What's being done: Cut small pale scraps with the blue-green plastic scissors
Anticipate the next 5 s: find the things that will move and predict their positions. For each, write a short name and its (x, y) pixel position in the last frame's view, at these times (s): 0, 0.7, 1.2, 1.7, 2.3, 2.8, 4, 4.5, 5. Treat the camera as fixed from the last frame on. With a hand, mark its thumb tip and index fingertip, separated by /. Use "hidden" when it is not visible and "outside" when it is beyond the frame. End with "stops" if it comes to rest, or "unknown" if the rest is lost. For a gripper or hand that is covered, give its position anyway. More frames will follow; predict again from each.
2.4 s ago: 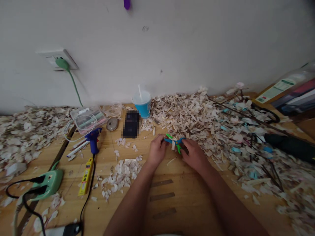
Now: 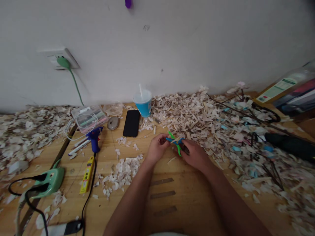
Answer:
blue-green plastic scissors: (176, 142) (198, 132) (175, 142) (174, 142) (175, 142) (177, 141) (177, 142) (178, 143) (195, 139)
right hand: (181, 149)/(180, 146) (192, 139)/(190, 138) (177, 151)/(177, 143) (177, 150)/(177, 147) (179, 149)/(177, 148) (182, 147)/(180, 147) (183, 150)/(182, 148) (184, 149)/(182, 149) (188, 147)/(188, 140)

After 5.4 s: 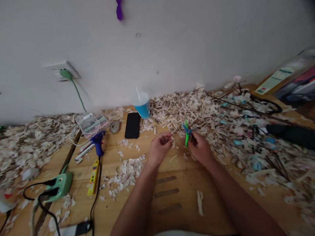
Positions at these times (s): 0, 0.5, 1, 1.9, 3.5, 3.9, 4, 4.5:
blue-green plastic scissors: (187, 132) (193, 131) (198, 129) (198, 130) (195, 130) (213, 127) (213, 129) (231, 131)
pale husk scrap: (172, 138) (157, 164) (158, 162) hidden hidden hidden hidden hidden
left hand: (176, 140)/(172, 136) (159, 157)/(158, 160) (162, 160)/(159, 173) (165, 170)/(161, 167) outside (207, 227)/(216, 223) (182, 200)/(189, 194) (190, 168)/(196, 157)
right hand: (186, 141)/(185, 138) (187, 139)/(187, 134) (192, 135)/(192, 131) (191, 135)/(191, 131) (189, 137)/(188, 132) (199, 133)/(200, 130) (199, 133)/(200, 130) (213, 131)/(212, 125)

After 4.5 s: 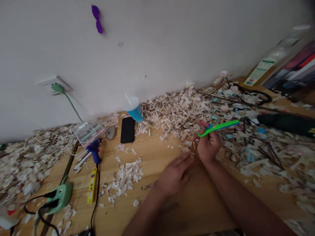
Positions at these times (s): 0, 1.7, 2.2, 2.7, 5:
blue-green plastic scissors: (218, 127) (203, 123) (200, 124) (201, 124) (200, 130)
right hand: (202, 129)/(201, 123) (192, 129)/(191, 126) (191, 130)/(190, 127) (192, 130)/(191, 128) (189, 133)/(191, 125)

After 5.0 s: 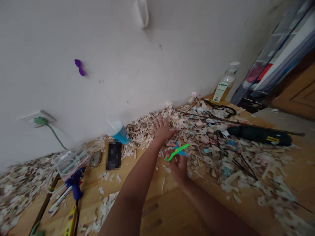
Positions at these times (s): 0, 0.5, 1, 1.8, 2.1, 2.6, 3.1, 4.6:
blue-green plastic scissors: (178, 151) (169, 150) (165, 148) (163, 147) (164, 148) (168, 147) (162, 155) (155, 163)
pale husk scrap: hidden hidden hidden (177, 113) (171, 116) (152, 151) (154, 160) (141, 161)
left hand: (176, 131)/(167, 120) (157, 104)/(156, 104) unknown
right hand: (168, 155)/(170, 146) (164, 155)/(165, 147) (163, 154)/(164, 147) (163, 154)/(163, 148) (163, 154)/(163, 148) (163, 155)/(169, 145) (158, 162)/(162, 150) (159, 171)/(159, 164)

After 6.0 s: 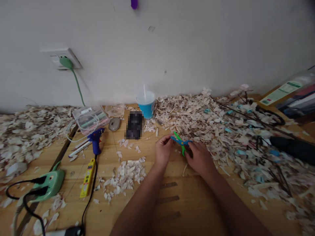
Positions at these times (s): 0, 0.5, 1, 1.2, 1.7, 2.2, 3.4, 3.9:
blue-green plastic scissors: (181, 143) (183, 143) (232, 166) (185, 144) (181, 143) (181, 143) hidden (176, 144)
left hand: (174, 138)/(174, 135) (174, 140)/(170, 128) (177, 138)/(174, 136) (173, 137)/(171, 136) (174, 138)/(169, 133) (177, 140)/(173, 135) (175, 137)/(170, 132) (173, 138)/(168, 133)
right hand: (187, 150)/(186, 146) (189, 150)/(187, 146) (192, 152)/(191, 144) (187, 151)/(187, 140) (186, 151)/(185, 143) (187, 152)/(184, 145) unknown

